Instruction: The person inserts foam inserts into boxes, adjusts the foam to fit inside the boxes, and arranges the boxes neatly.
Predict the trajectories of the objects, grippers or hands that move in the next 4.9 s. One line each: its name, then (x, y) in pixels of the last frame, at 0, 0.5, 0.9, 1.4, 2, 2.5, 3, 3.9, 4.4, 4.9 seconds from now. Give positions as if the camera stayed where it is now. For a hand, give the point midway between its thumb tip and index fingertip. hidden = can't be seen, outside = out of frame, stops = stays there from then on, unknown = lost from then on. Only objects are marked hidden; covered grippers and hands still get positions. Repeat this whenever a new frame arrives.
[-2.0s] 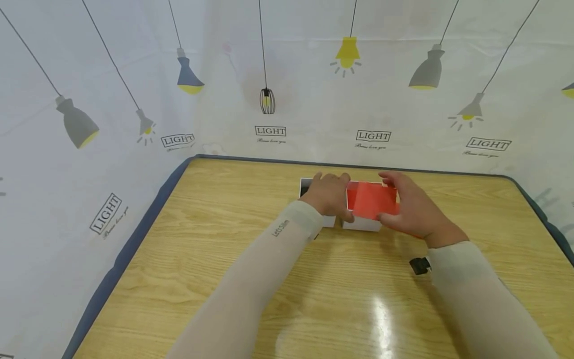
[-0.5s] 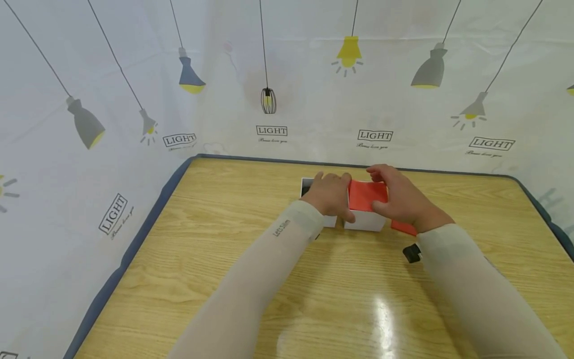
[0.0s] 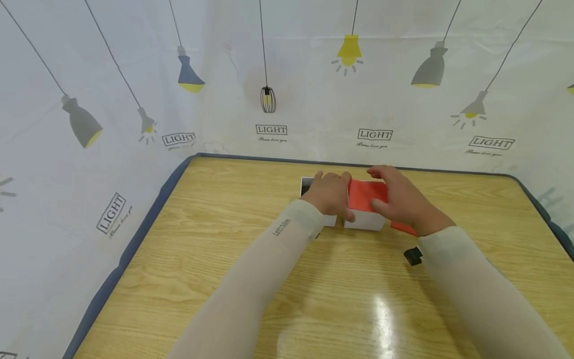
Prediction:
right hand: (366, 185) (368, 203) (369, 205) (364, 207) (366, 205) (363, 211) (362, 214) (356, 213) stops

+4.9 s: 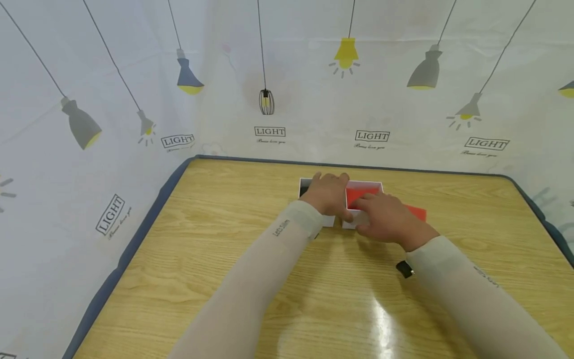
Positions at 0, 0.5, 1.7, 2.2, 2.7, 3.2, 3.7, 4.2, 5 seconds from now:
right hand: (352, 214) (369, 199) (405, 197) (411, 200) (415, 203) (417, 210) (418, 212) (417, 214) (414, 219)

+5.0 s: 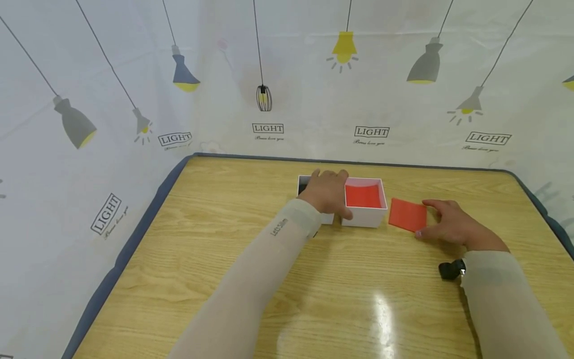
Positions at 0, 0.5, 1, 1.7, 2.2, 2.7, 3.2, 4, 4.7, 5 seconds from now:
red foam square: (407, 215) (408, 216) (409, 216) (410, 214) (413, 212) (417, 205) (416, 192) (384, 188) (370, 192) (365, 194)
right hand: (414, 216) (412, 217) (413, 218) (414, 216) (416, 213) (420, 207) (419, 195) (388, 189) (375, 192) (372, 193)

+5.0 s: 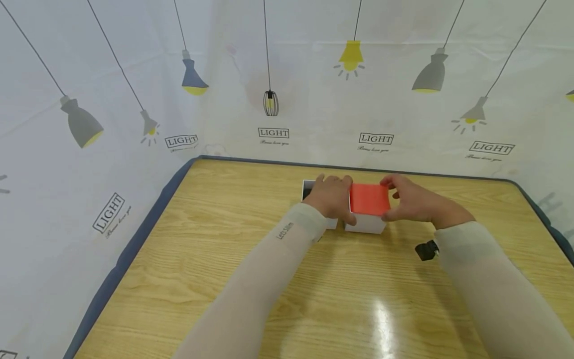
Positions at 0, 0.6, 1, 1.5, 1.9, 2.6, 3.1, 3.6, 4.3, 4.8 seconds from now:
right hand: (376, 199) (373, 198) (374, 199) (371, 199) (362, 204) (360, 211) (360, 212) stops

